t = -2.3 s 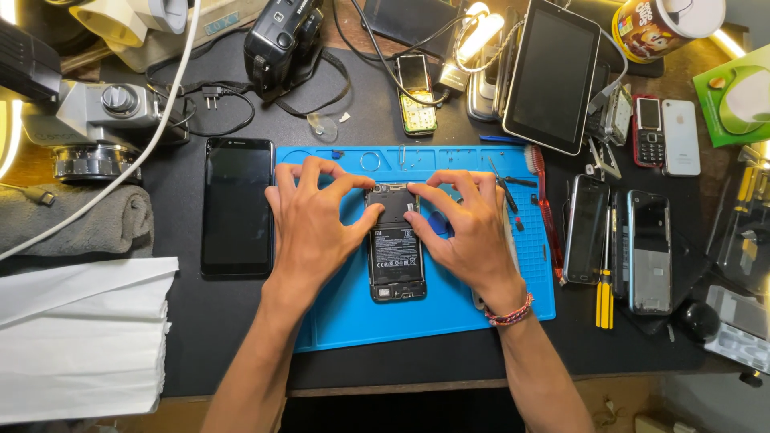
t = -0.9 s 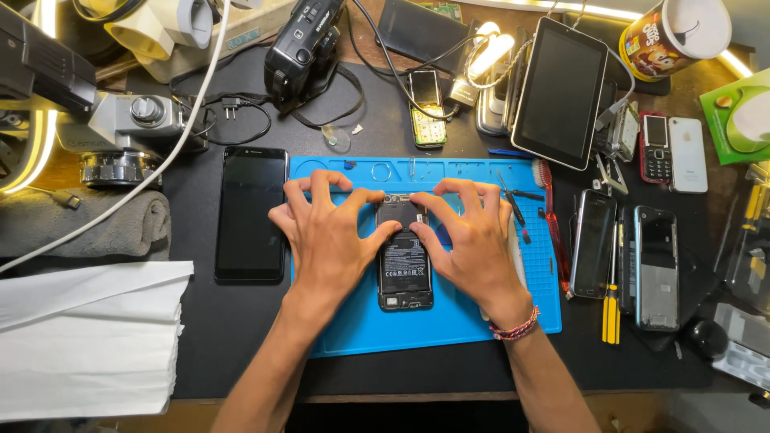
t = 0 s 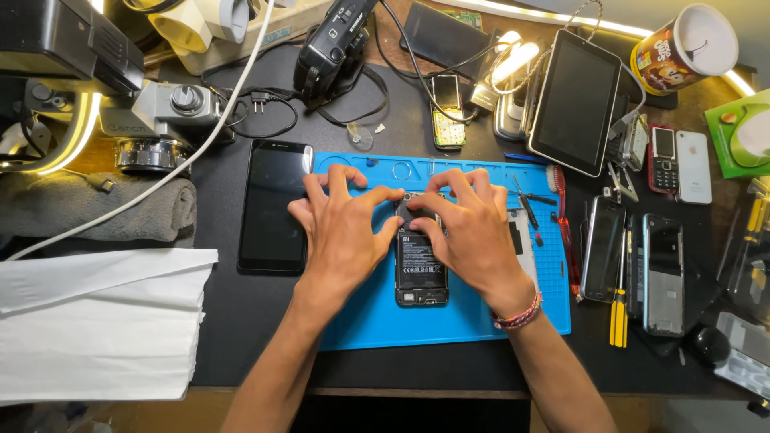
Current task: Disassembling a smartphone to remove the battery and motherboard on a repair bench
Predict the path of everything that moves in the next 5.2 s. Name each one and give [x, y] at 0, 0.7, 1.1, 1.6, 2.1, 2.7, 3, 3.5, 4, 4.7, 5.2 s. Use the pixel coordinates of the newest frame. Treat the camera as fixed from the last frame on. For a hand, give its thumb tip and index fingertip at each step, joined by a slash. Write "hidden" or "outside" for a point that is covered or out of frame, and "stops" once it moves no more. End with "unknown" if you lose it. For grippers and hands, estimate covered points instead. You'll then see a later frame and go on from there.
left hand: [392, 222]/[392, 202] [415, 218]/[420, 187] [417, 221]/[422, 202] [420, 226]/[420, 203] [421, 226]/[423, 202] [424, 225]/[434, 203] [423, 224]/[435, 200] [424, 225]/[436, 203] [424, 224]/[432, 201] [418, 228]/[404, 192] [408, 226]/[395, 205]
right hand: [416, 219]/[413, 211] [437, 221]/[440, 193] [438, 225]/[451, 199] [447, 221]/[452, 204] [475, 202]/[452, 210] [486, 213]/[452, 205] [489, 223]/[452, 212] [487, 233]/[449, 235] [482, 222]/[449, 215] [474, 215]/[444, 203] [459, 239]/[430, 228]

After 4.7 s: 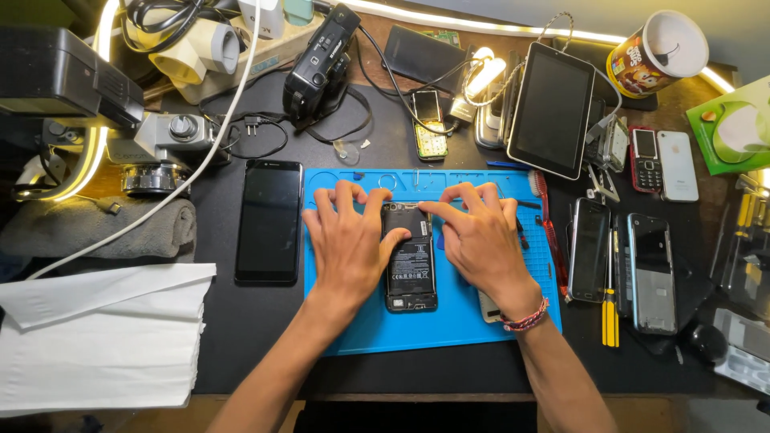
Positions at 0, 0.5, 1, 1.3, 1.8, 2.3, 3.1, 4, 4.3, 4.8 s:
blue-handled precision screwdriver: [471, 269] [471, 269] [471, 269] [471, 269] [471, 269] [471, 269] [492, 247] [516, 199] [511, 198] [511, 194]
left hand: [401, 234]/[384, 201] [391, 233]/[378, 213] [384, 233]/[385, 208] [410, 233]/[420, 223] [388, 249]/[420, 213] [410, 232]/[427, 216] [446, 220]/[465, 210] [449, 212]/[470, 182] [448, 204]/[465, 180] [445, 204]/[462, 180]
right hand: [453, 220]/[425, 210] [439, 243]/[411, 234] [466, 247]/[427, 245] [463, 242]/[432, 236] [460, 240]/[429, 230] [507, 218]/[481, 208] [467, 252]/[495, 256] [500, 198]/[502, 195] [493, 198]/[497, 193] [493, 196]/[497, 189]

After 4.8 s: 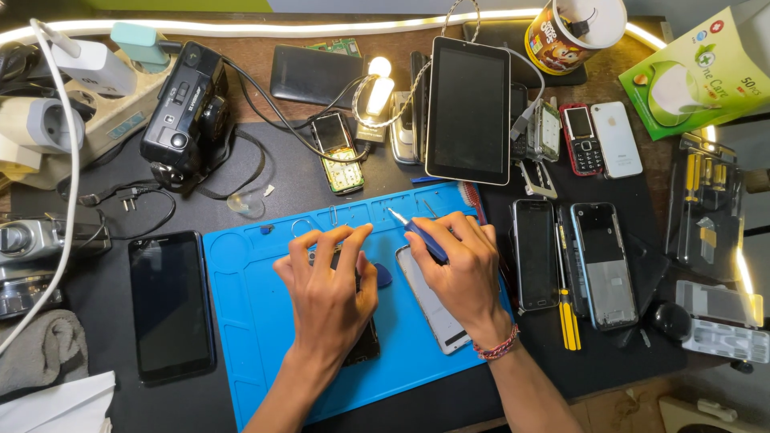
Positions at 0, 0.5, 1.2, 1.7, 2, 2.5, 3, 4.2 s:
blue-handled precision screwdriver: [421, 237] [424, 248] [420, 258] [423, 258] stops
left hand: [355, 256]/[367, 228] [351, 250]/[364, 229] [368, 246]/[369, 239] [369, 248]/[369, 251] stops
right hand: [410, 234]/[414, 224] [409, 241]/[410, 237] [408, 249]/[404, 250] [411, 252]/[407, 252] stops

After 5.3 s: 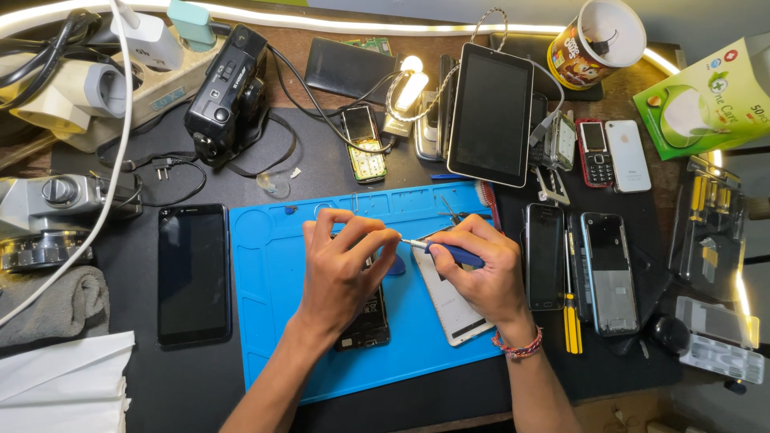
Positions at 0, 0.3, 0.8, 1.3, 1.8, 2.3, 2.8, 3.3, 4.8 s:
blue-handled precision screwdriver: [448, 250] [447, 250] [445, 246] [444, 245] [439, 241] [440, 238] [414, 237] [384, 210] [379, 204]
left hand: [388, 233]/[395, 243] [386, 232]/[394, 242] [389, 231]/[394, 225] [388, 227]/[393, 233] [385, 227]/[391, 235] [383, 227]/[387, 222] [347, 250]/[326, 208] [349, 255]/[344, 235] [332, 246]/[348, 234]
right hand: [432, 243]/[430, 241] [430, 241]/[424, 243] [430, 239]/[426, 235] [431, 239]/[426, 232] [429, 241]/[423, 227] [429, 239]/[425, 225] [409, 234]/[405, 225] [389, 201]/[384, 202] [369, 221]/[359, 209]

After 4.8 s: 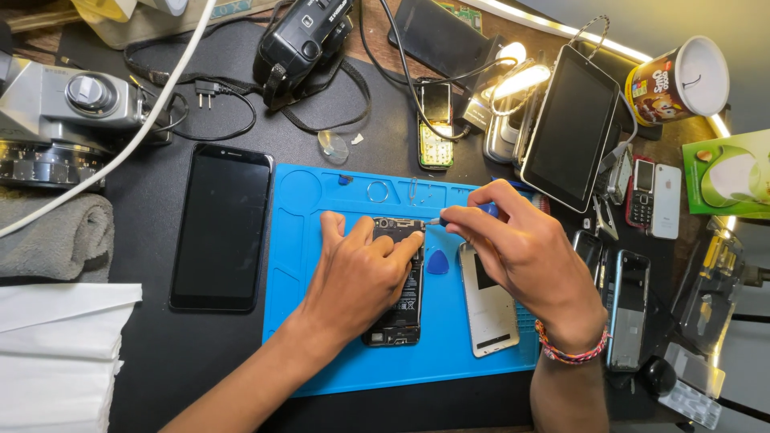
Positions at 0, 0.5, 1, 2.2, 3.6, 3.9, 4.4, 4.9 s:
blue-handled precision screwdriver: [474, 213] [449, 221] [441, 233] [432, 227] hidden hidden hidden hidden
left hand: [394, 242]/[416, 233] [380, 242]/[391, 265] [384, 253]/[391, 267] [390, 256]/[410, 247] [411, 260]/[413, 264] [413, 257]/[424, 258] stops
right hand: [456, 228]/[449, 213] [439, 225]/[446, 220] [458, 237]/[452, 231] [443, 224]/[441, 222] [471, 242]/[438, 231] [475, 246]/[449, 221] [472, 237]/[456, 222] [477, 229]/[457, 217]

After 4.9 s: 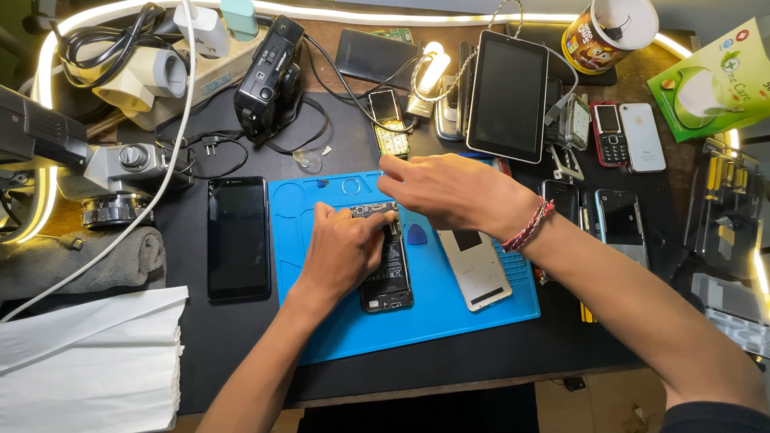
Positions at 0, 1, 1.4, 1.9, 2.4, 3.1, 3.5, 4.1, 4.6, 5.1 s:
right hand: [426, 192]/[403, 185] [392, 195]/[401, 193] [398, 206]/[405, 193] [410, 192]/[407, 191] [392, 201]/[398, 194] [403, 200]/[392, 200] [410, 205]/[387, 195] [421, 189]/[406, 184] [419, 198]/[394, 188] [406, 195]/[398, 185]

